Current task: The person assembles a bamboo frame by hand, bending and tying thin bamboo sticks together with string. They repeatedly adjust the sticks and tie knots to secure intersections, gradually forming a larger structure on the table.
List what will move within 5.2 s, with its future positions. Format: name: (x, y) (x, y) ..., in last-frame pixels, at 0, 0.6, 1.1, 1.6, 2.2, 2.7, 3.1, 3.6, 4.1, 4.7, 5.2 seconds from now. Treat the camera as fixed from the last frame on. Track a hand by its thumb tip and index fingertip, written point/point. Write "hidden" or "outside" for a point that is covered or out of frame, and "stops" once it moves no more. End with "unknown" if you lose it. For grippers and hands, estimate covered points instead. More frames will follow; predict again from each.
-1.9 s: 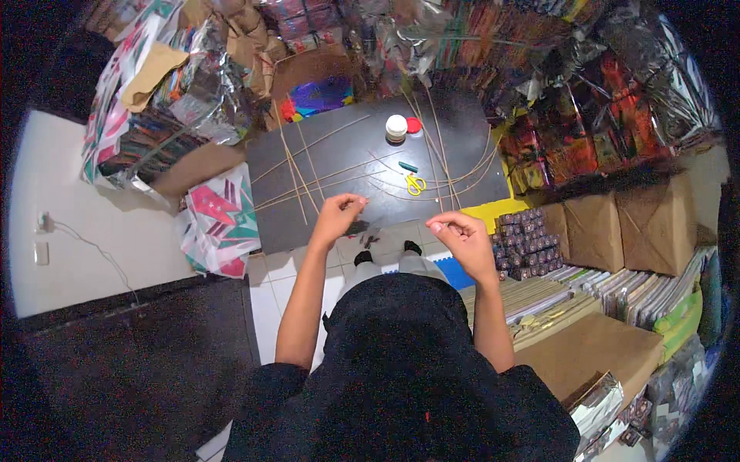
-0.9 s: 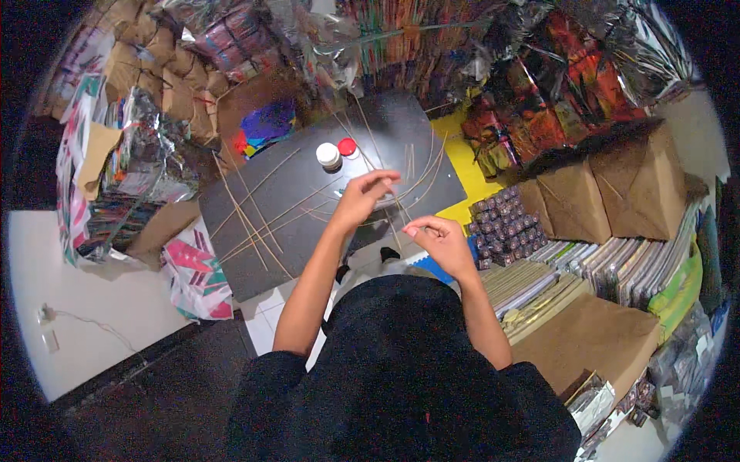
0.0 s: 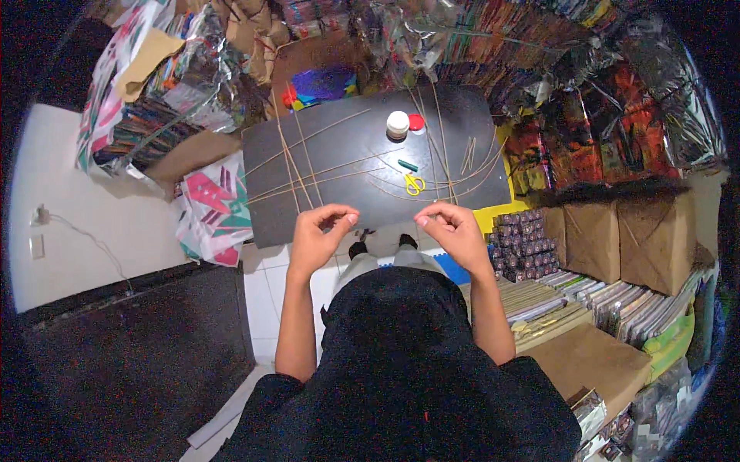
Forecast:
thin string: (415, 218) (414, 237) (424, 233) (373, 224) (333, 230) (409, 226) (353, 244) (334, 245) (419, 184) (380, 230) (365, 214)
left hand: (352, 217)/(354, 215) (410, 245)/(414, 231) (373, 232)/(373, 228) (291, 207)/(292, 208) (233, 234)/(233, 235) (278, 265)/(272, 258) (352, 242)/(357, 232) (300, 257)/(305, 261) (328, 282)/(328, 272) (373, 250)/(373, 222) (327, 216)/(329, 208)
right hand: (419, 221)/(417, 219) (419, 239)/(418, 237) (470, 237)/(473, 233) (460, 238)/(462, 235) (444, 228)/(449, 229) (413, 226)/(416, 223) (357, 249)/(360, 244) (362, 234)/(364, 228) (421, 183)/(421, 180) (385, 236)/(385, 231) (402, 226)/(402, 221)

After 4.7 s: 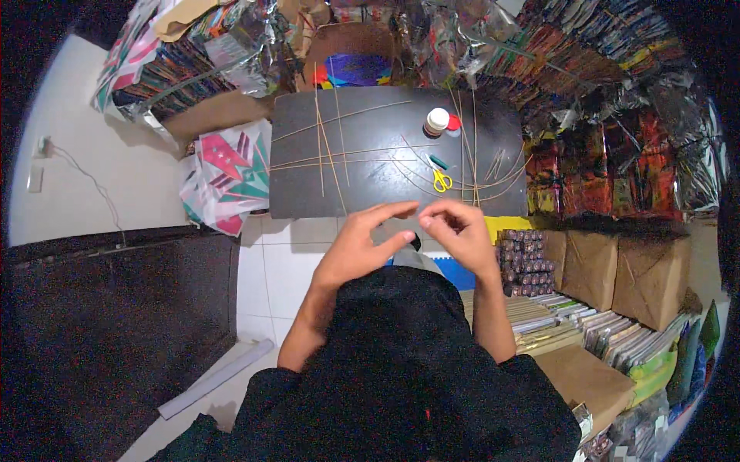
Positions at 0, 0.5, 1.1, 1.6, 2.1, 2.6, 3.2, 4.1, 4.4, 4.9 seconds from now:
thin string: (420, 215) (406, 197) (414, 207) (442, 205) (461, 197) (425, 220) (422, 215) (344, 163) (335, 177) (341, 157)
left hand: (412, 233)/(416, 206) (371, 191)/(373, 184) (412, 209)/(413, 201) (385, 232)/(387, 230) (402, 216)/(411, 193) (426, 230)/(426, 209) (418, 218)/(415, 211) (258, 119)/(258, 113) (235, 126)/(235, 119) (334, 160)/(334, 154)
right hand: (424, 222)/(423, 217) (438, 215)/(437, 211) (412, 216)/(408, 196) (490, 188)/(487, 185) (464, 202)/(462, 195) (430, 223)/(426, 216) (425, 224)/(425, 215) (418, 213)/(410, 218) (419, 234)/(417, 237) (435, 239)/(432, 227)

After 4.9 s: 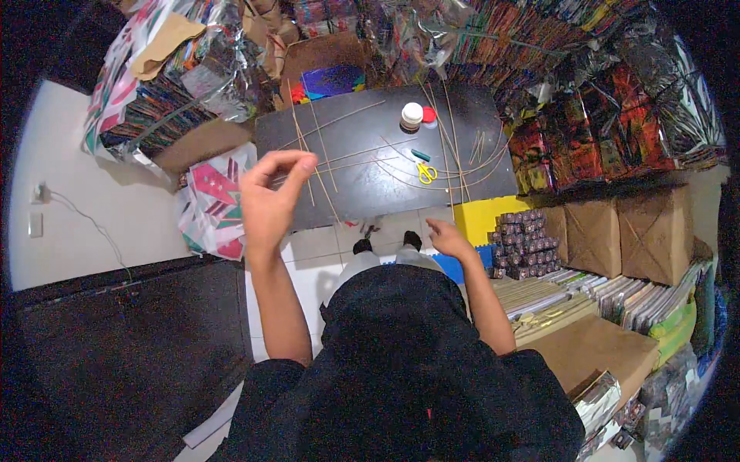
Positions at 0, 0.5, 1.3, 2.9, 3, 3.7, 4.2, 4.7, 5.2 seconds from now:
cross-shaped bamboo frame: (306, 146) (306, 146) (306, 146) (313, 163) (310, 162) (321, 145) (351, 134) (343, 136) (322, 163)
thin string: (317, 159) (396, 194) (394, 214) (404, 214) (400, 213) (387, 182) (364, 168) (361, 168) (365, 177)
left hand: (310, 163)/(310, 158) (392, 202)/(390, 196) (389, 221)/(387, 216) (332, 205)/(332, 207) (332, 208)/(333, 209) (353, 206)/(353, 207) (388, 224)/(391, 218) (333, 172)/(336, 165) (321, 155)/(329, 152)
right hand: (430, 231)/(426, 221) (401, 196)/(388, 180) (398, 211)/(396, 206) (405, 215)/(407, 216) (401, 214)/(403, 215) (386, 182)/(389, 181) (364, 165)/(369, 163) (363, 170)/(364, 166) (367, 180)/(368, 176)

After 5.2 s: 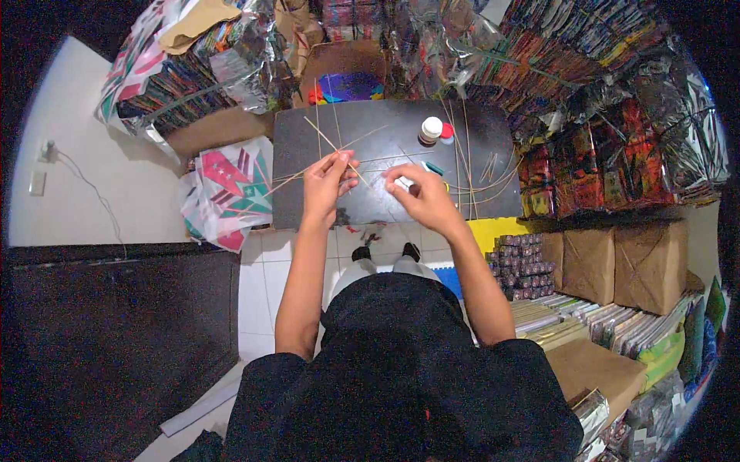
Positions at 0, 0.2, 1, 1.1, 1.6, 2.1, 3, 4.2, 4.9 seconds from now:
cross-shaped bamboo frame: (347, 163) (356, 176) (381, 183) (370, 182) (350, 171) (346, 171) (347, 169) (339, 155) (341, 145)
thin string: (385, 181) (410, 152) (387, 165) (405, 186) (456, 209) (463, 203) (468, 201) (465, 208) (464, 210)
left hand: (343, 155)/(350, 154) (347, 168)/(356, 167) (369, 174)/(379, 170) (354, 170)/(363, 164) (301, 156)/(306, 149) (282, 156)/(285, 149) (275, 156)/(279, 148) (285, 154)/(272, 118) (315, 140)/(297, 111)
right hand: (387, 185)/(388, 181) (413, 156)/(414, 150) (393, 166)/(395, 160) (411, 191)/(411, 185) (460, 212)/(462, 208) (470, 204)/(471, 201) (472, 203)/(473, 202) (468, 210)/(470, 210) (465, 210)/(467, 213)

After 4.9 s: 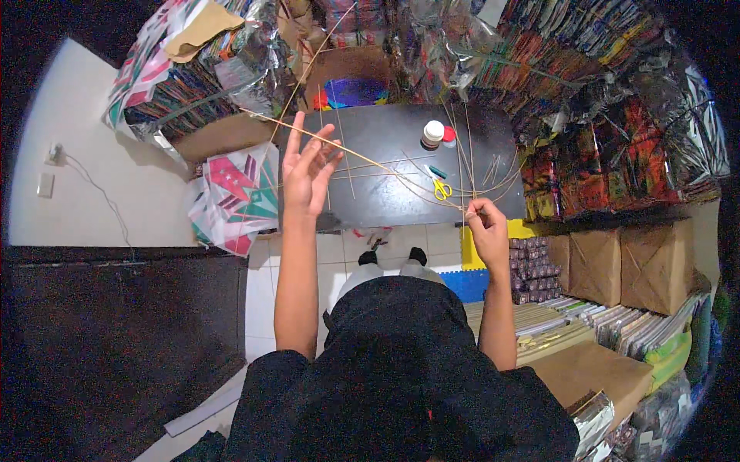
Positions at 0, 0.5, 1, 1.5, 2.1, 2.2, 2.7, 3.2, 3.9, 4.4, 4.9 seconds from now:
cross-shaped bamboo frame: (343, 149) (346, 151) (344, 151) (339, 151) (330, 150) (330, 152) (317, 160) (321, 166) (320, 165) (312, 197) (303, 196)
thin string: (466, 213) (471, 217) (468, 216) (465, 210) (459, 199) (458, 195) (445, 172) (443, 170) (440, 181) (415, 193) (408, 197)
left hand: (318, 144)/(300, 117) (312, 139)/(300, 116) (309, 137)/(292, 115) (298, 137)/(273, 117) (283, 140)/(247, 131) (278, 143)/(242, 135) (262, 163)/(245, 157) (276, 195)/(247, 181) (294, 236)/(288, 244) (408, 197)/(405, 187) (398, 196)/(393, 194)
right hand: (467, 213)/(469, 215) (471, 217)/(473, 218) (469, 216)/(471, 217) (466, 211)/(467, 211) (460, 198)/(461, 199) (458, 194)/(459, 195) (446, 174)/(446, 177) (447, 169)/(446, 170) (444, 181)/(442, 183) (418, 194)/(417, 196) (414, 199)/(418, 197)

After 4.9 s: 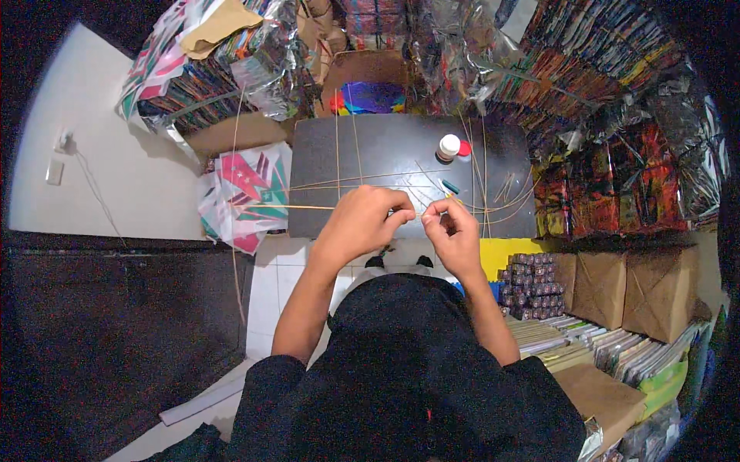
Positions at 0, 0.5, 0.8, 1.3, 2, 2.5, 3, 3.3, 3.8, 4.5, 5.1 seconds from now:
cross-shaped bamboo frame: (314, 208) (316, 204) (321, 200) (329, 189) (326, 188) (326, 185) (320, 187) (324, 191) (316, 196) (321, 208) (316, 218)
thin string: (420, 216) (422, 216) (424, 215) (428, 214) (426, 211) (425, 218) (422, 218) (425, 217) (417, 222) (419, 230) (411, 232)
left hand: (410, 215)/(405, 212) (411, 215)/(405, 212) (416, 216)/(410, 211) (422, 222)/(428, 193) (417, 213)/(416, 205) (416, 220)/(416, 211) (415, 216)/(414, 209) (415, 222)/(412, 214) (412, 221)/(407, 215) (412, 230)/(410, 225) (405, 232)/(403, 226)
right hand: (425, 218)/(430, 216) (428, 219)/(431, 214) (430, 219)/(434, 212) (429, 219)/(434, 213) (429, 216)/(434, 212) (429, 218)/(433, 214) (425, 222)/(430, 216) (429, 217)/(430, 211) (423, 228)/(424, 220) (421, 230)/(420, 227) (414, 237)/(417, 234)

